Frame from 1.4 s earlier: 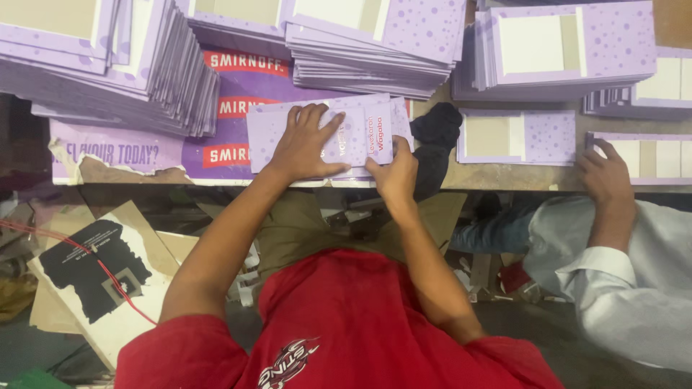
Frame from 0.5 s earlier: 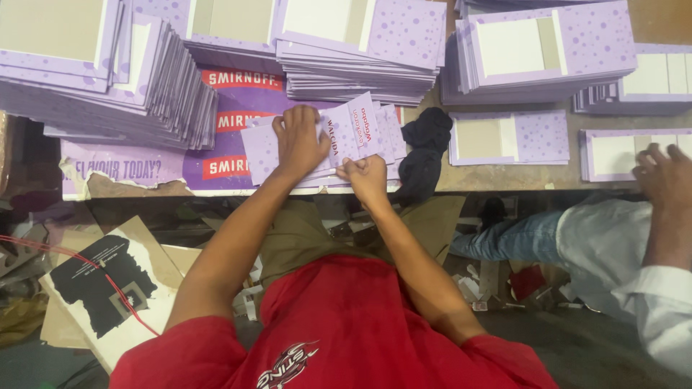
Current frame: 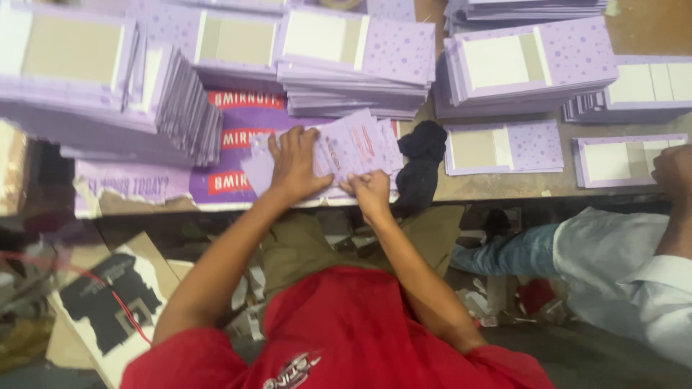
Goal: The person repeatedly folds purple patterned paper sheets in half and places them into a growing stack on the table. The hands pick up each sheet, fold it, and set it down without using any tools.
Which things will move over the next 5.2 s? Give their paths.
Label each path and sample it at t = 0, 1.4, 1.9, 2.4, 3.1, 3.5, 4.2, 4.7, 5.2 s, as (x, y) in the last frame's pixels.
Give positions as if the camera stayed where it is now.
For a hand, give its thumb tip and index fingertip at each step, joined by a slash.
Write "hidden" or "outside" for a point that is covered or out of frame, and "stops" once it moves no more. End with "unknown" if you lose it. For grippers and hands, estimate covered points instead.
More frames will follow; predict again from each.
left hand: (332, 179)/(315, 129) (347, 188)/(351, 155) (347, 187)/(352, 157) (331, 140)/(323, 130) (330, 144)/(328, 115) (337, 177)/(322, 133) (334, 182)/(315, 149) (337, 188)/(309, 130) (313, 180)/(316, 175)
right hand: (351, 174)/(357, 173) (368, 180)/(384, 171) (357, 128)/(380, 120) (364, 158)/(381, 138) (347, 170)/(351, 161) (348, 170)/(351, 164) (348, 166)/(352, 158) (358, 169)/(362, 150) (405, 151)/(382, 147)

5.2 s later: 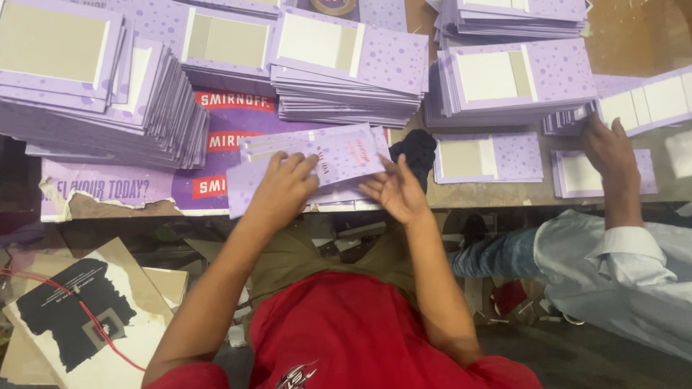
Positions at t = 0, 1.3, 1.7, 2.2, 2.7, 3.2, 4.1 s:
purple dotted paper sheet: (306, 169) (291, 171) (339, 148) (354, 43) (377, 14) (382, 54) (368, 42)
purple dotted paper sheet: (308, 146) (308, 146) (308, 146) (308, 146) (308, 146) (308, 146) (338, 148)
left hand: (305, 187)/(309, 181) (308, 193)/(308, 159) (287, 162)/(244, 128) (291, 33)/(277, 14) (302, 23)/(300, 0) (279, 57)/(301, 36) (326, 110)/(323, 97)
right hand: (395, 158)/(372, 154) (301, 185)/(310, 159) (404, 164)/(399, 134) (409, 77)/(421, 59) (425, 60)/(428, 44) (456, 57)/(435, 57) (386, 129)/(399, 119)

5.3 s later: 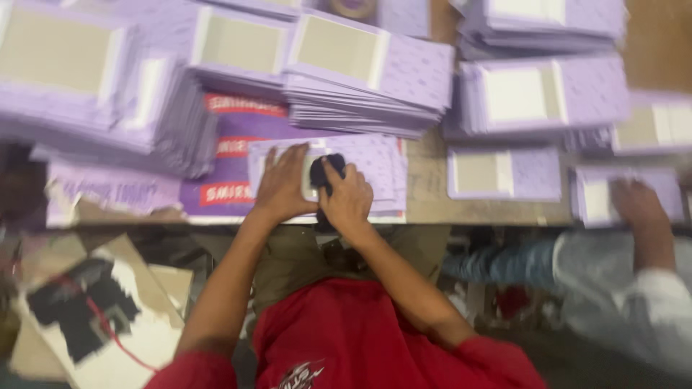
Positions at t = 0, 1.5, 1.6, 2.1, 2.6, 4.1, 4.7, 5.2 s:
black cloth: (328, 176) (417, 160) (422, 168) stops
left hand: (323, 207)/(306, 148) (321, 211)/(321, 159) (320, 208)/(321, 159) (330, 205)/(321, 157) (331, 206)/(320, 157) (329, 205)/(313, 156) (332, 203)/(312, 153) (330, 204)/(317, 156)
right hand: (327, 190)/(328, 161) (402, 164)/(430, 141) (379, 171)/(401, 147) (365, 179)/(389, 161) (367, 161)/(385, 147) (372, 130)/(383, 135) (371, 154)/(387, 145) (369, 157)/(383, 145)

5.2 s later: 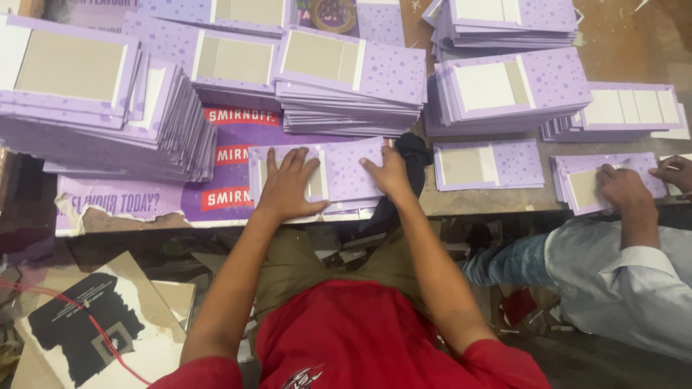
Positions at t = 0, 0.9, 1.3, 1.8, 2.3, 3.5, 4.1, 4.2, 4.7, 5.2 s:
left hand: (326, 205)/(313, 160) (354, 191)/(338, 155) (350, 184)/(340, 153) (349, 186)/(340, 153) (346, 187)/(340, 154) (346, 185)/(333, 143) (315, 165)/(306, 149) (313, 162)/(302, 145) (319, 161)/(300, 143) (318, 162)/(297, 142)
right hand: (362, 161)/(374, 150) (353, 172)/(374, 157) (361, 197)/(374, 177) (362, 208)/(378, 172) (352, 181)/(376, 172) (347, 185)/(354, 164) (362, 174)/(360, 164) (360, 175)/(357, 163) (339, 193)/(341, 168) (338, 198)/(346, 200)

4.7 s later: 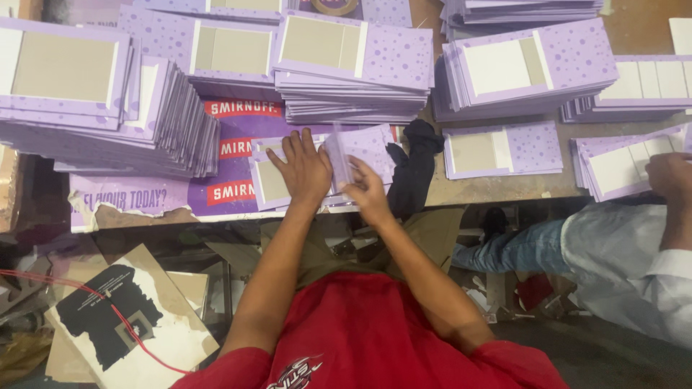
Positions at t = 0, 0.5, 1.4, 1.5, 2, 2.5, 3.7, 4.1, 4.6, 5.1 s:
left hand: (323, 148)/(303, 130) (322, 149)/(300, 128) (332, 168)/(316, 130) (328, 157)/(315, 127) (340, 190)/(323, 150) (318, 162)/(303, 145) (339, 208)/(338, 169) (334, 186)/(330, 159) (332, 162)/(298, 134) (333, 178)/(304, 149)
right hand: (342, 181)/(345, 155) (342, 186)/(351, 189) (351, 179)/(351, 190) (352, 179)/(352, 188) (353, 176)/(353, 182) (354, 179)/(349, 174) (366, 169)/(378, 157) (364, 171)/(369, 156) (363, 181)/(372, 160) (362, 179)/(373, 164)

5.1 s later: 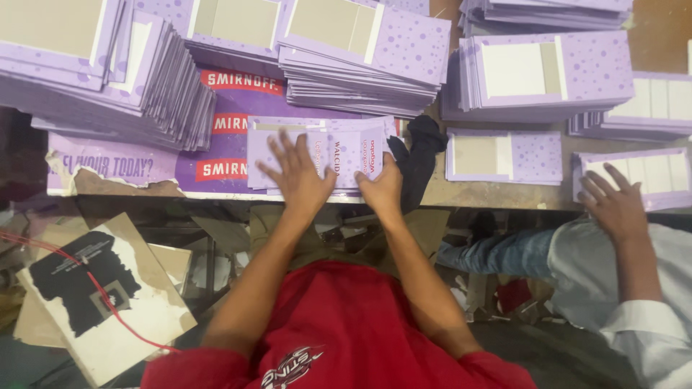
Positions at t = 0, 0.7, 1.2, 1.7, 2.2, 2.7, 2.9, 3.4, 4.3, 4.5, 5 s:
black cloth: (417, 157) (417, 157) (428, 152) (382, 178) (370, 133) (368, 154) (370, 145) (397, 144) (411, 164) (422, 170) (422, 170)
left hand: (327, 168)/(300, 134) (318, 198)/(305, 152) (319, 198)/(309, 153) (318, 195)/(307, 152) (317, 190)/(304, 150) (317, 191)/(302, 152) (318, 190)/(303, 151) (319, 192)/(303, 152) (321, 193)/(307, 153) (317, 194)/(304, 153) (312, 195)/(300, 155)
right hand: (358, 173)/(371, 157) (365, 175)/(374, 159) (414, 159)/(428, 143) (382, 183)/(388, 170) (357, 123)/(370, 106) (368, 145)/(382, 135) (367, 136)/(381, 124) (397, 130)/(412, 117) (414, 163)/(433, 153) (381, 169)/(394, 151) (373, 160)/(397, 154)

